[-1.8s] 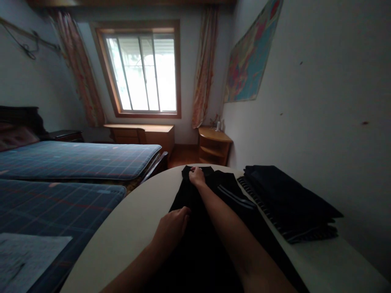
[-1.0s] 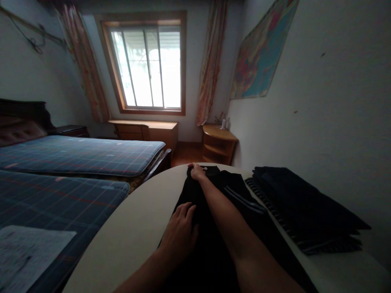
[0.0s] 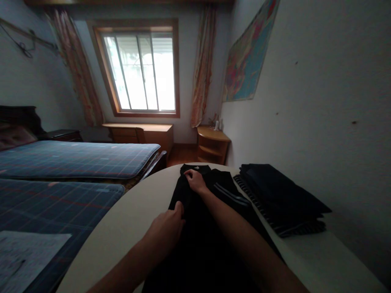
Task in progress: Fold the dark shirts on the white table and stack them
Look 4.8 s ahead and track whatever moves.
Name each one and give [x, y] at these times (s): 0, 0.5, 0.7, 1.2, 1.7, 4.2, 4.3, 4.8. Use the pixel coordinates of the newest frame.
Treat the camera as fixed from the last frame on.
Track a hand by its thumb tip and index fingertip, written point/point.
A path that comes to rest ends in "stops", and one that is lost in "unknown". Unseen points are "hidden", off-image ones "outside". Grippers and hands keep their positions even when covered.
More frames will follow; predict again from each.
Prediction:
black collared shirt: [206, 232] [209, 237] [209, 237] [211, 243] [211, 245] [212, 236] [211, 227] [225, 243]
left hand: [178, 225]/[180, 212] [175, 272]/[182, 252] outside/[187, 274] outside outside outside outside/[249, 275] [246, 193]/[243, 191]
right hand: [187, 176]/[184, 175] [188, 184]/[189, 174] [188, 186]/[192, 177] [195, 203]/[194, 195] [196, 202]/[193, 199] [236, 195]/[235, 188] [237, 197]/[237, 190] [244, 210]/[235, 201]

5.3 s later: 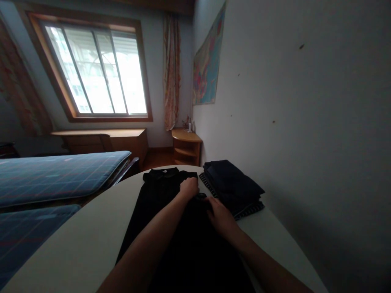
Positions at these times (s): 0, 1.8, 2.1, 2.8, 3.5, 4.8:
black collared shirt: [186, 236] [163, 244] [161, 247] [166, 243] [174, 237] [177, 240]
left hand: [196, 189]/[197, 186] [169, 196]/[171, 190] [149, 212]/[149, 200] [145, 209]/[150, 200] [143, 232]/[147, 229] [140, 229]/[143, 229]

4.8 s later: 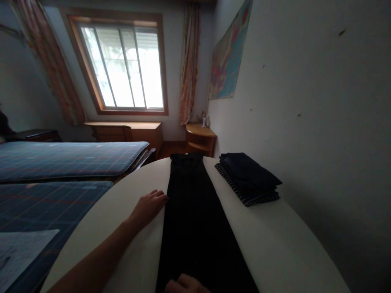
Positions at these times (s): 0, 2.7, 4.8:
black collared shirt: [195, 215] [192, 208] [190, 226]
left hand: [166, 201]/[168, 202] [184, 172]/[184, 170] [202, 207]/[200, 188]

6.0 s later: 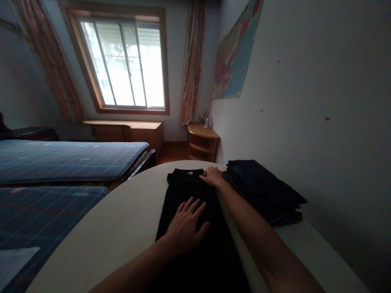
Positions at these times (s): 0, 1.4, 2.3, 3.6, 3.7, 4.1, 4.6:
black collared shirt: [202, 244] [194, 236] [201, 241] [196, 240] [195, 240] [193, 238] [194, 224]
left hand: [208, 224]/[206, 203] [186, 205]/[179, 192] [198, 225]/[203, 208] [190, 205]/[192, 195] [181, 199]/[182, 191] [165, 196]/[168, 189] [173, 180]/[174, 177]
right hand: [199, 175]/[205, 176] [193, 168]/[190, 168] [206, 168]/[206, 168] [206, 182]/[210, 175] [209, 185]/[211, 178] [216, 199]/[209, 194] [208, 183]/[206, 178]

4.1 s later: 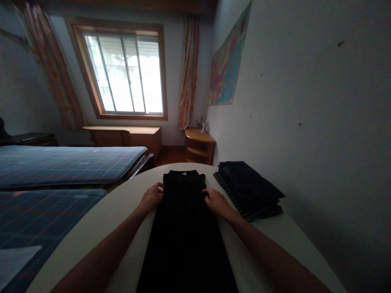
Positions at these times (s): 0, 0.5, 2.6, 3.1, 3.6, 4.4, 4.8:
black collared shirt: [186, 232] [187, 220] [188, 232] [186, 229] stops
left hand: [161, 194]/[164, 189] [169, 180]/[170, 178] outside outside/[181, 280] outside/[179, 227] [169, 245]/[171, 224] [165, 224]/[165, 215]
right hand: [208, 197]/[202, 192] [201, 183]/[199, 178] unknown

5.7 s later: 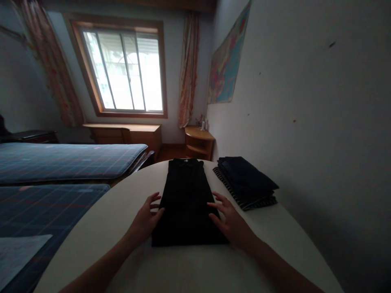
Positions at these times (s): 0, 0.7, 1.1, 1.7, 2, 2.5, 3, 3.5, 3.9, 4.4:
black collared shirt: [188, 207] [190, 222] [192, 238] [192, 233] [192, 231] [193, 232] [195, 239] [194, 219] [193, 215] [194, 215]
left hand: [164, 206]/[161, 195] [167, 273]/[172, 279] outside [158, 284]/[166, 271] [167, 284]/[178, 267] [170, 269]/[185, 257] [175, 237]/[183, 224] [185, 169]/[187, 167] [183, 168]/[183, 167] [179, 173]/[180, 170]
right hand: [211, 216]/[207, 206] [216, 278]/[212, 280] outside [221, 284]/[216, 266] outside/[203, 267] [216, 280]/[204, 242] [215, 231]/[209, 233] [200, 166]/[199, 167] [198, 168]/[197, 167] [197, 168]/[197, 169]

